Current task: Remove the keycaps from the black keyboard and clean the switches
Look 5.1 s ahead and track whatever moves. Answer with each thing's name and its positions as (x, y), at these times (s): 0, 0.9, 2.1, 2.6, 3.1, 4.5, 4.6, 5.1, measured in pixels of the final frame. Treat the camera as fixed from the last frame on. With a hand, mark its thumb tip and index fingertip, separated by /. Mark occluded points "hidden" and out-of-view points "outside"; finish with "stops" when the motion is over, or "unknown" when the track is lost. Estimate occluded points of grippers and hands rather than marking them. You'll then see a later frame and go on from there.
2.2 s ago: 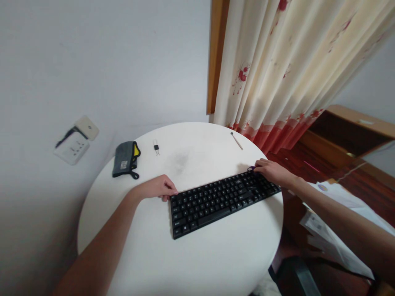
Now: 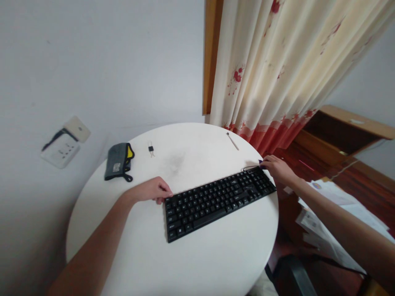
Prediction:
purple cleaning cloth: (260, 164) (252, 164) (262, 179) (277, 188) (274, 194) (251, 194) (250, 194) (257, 190)
right hand: (265, 166)/(259, 168) (257, 167)/(250, 169) (266, 183)/(260, 181) (276, 189)/(275, 187) (273, 196)/(270, 192) (249, 193)/(245, 191) (249, 193)/(244, 192) (257, 190)/(252, 189)

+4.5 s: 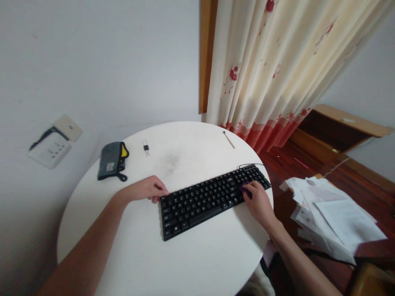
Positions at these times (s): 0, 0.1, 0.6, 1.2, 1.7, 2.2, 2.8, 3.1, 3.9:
purple cleaning cloth: (246, 192) (246, 191) (252, 187) (253, 184) (241, 191) (244, 193) (247, 200) (214, 220) (254, 202)
right hand: (245, 191)/(240, 189) (245, 190)/(240, 190) (252, 187)/(248, 187) (251, 184)/(248, 184) (241, 189)/(238, 190) (244, 194)/(240, 193) (246, 201)/(243, 197) (219, 223)/(211, 218) (253, 202)/(251, 198)

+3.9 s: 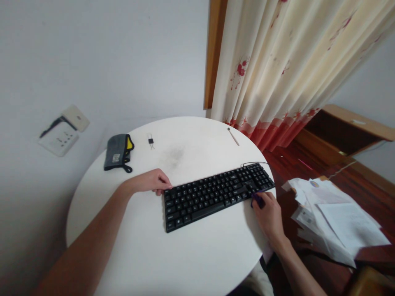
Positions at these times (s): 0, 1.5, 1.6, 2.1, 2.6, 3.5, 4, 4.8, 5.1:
purple cleaning cloth: (257, 200) (211, 224) (217, 221) (187, 235) (197, 228) (279, 189) (273, 174) (211, 169) (186, 180)
right hand: (256, 199)/(254, 195) (214, 230)/(206, 224) (218, 224)/(211, 220) (192, 238)/(181, 235) (205, 232)/(193, 231) (280, 191)/(274, 187) (271, 174)/(269, 174) (211, 170)/(206, 172) (189, 180)/(183, 183)

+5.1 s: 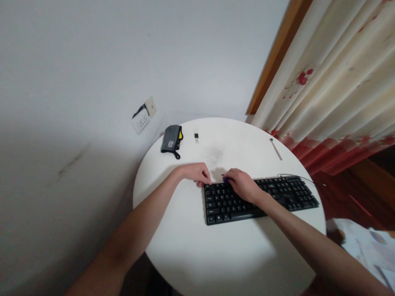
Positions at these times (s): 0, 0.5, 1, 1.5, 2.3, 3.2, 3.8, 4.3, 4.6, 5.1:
purple cleaning cloth: (225, 178) (210, 180) (210, 178) (208, 187) (213, 176) (211, 182) (212, 180) (213, 188) (209, 197) (210, 222)
left hand: (211, 184)/(209, 186) (204, 185)/(203, 188) (204, 186)/(204, 188) (204, 187)/(206, 188) (205, 190)/(205, 192) stops
right hand: (228, 179)/(222, 180) (214, 181)/(207, 179) (213, 180)/(211, 180) (214, 192)/(209, 190) (212, 178)/(213, 179) (213, 183)/(212, 181) (213, 182)/(212, 181) (218, 184)/(213, 186) (214, 196)/(209, 199) (217, 226)/(206, 224)

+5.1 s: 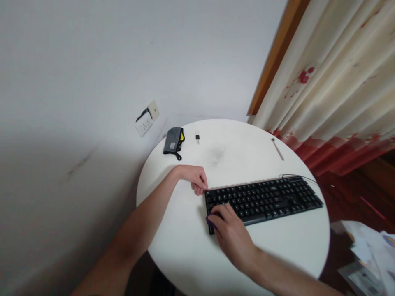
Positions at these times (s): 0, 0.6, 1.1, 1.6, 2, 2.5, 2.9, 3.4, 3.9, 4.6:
black keyboard: (262, 202) (259, 201) (265, 200) (268, 198) (270, 198) (273, 197) (273, 197) (273, 209) (277, 214) (277, 214)
purple cleaning cloth: (210, 221) (229, 234) (239, 231) (271, 192) (278, 121) (262, 140) (264, 144) stops
black wire keycap puller: (197, 136) (197, 136) (197, 136) (197, 136) (197, 136) (197, 136) (197, 136) (197, 136) (200, 142) (233, 169)
left hand: (208, 190)/(206, 193) (213, 186)/(206, 191) (216, 187)/(213, 188) (221, 172)/(216, 179) (219, 173)/(216, 178) (218, 173)/(217, 178) (217, 172)/(214, 177) (205, 155)/(200, 146) (203, 150)/(204, 148) (231, 175)/(229, 170)
right hand: (218, 226)/(206, 224) (231, 238)/(220, 231) (239, 238)/(229, 229) (269, 181)/(264, 180) (280, 127)/(274, 125) (259, 147)/(259, 144) (250, 181)/(249, 174) (244, 192)/(243, 182) (243, 192)/(244, 181) (250, 188)/(248, 167)

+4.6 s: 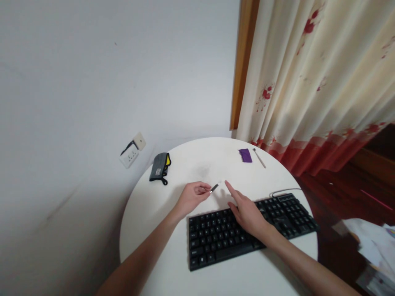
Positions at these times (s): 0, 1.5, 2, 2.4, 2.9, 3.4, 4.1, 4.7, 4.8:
black wire keycap puller: (214, 187) (209, 213) (195, 218) (203, 206) (219, 188) (219, 191) (217, 193) (211, 200) (212, 200)
black keycap: hidden (191, 223) (191, 223) (191, 223) (205, 197) (185, 180) (182, 178) stops
left hand: (212, 194)/(211, 189) (190, 226)/(191, 222) (186, 226)/(190, 221) (190, 226)/(195, 219) (208, 201)/(211, 196) (188, 182)/(189, 179) (183, 181)/(183, 177) stops
right hand: (232, 203)/(226, 183) (200, 215)/(202, 225) (186, 223)/(189, 226) (195, 208)/(198, 218) (213, 187)/(210, 193) (212, 189)/(210, 198) (210, 191)/(209, 202) (205, 201)/(206, 209) (205, 201)/(206, 209)

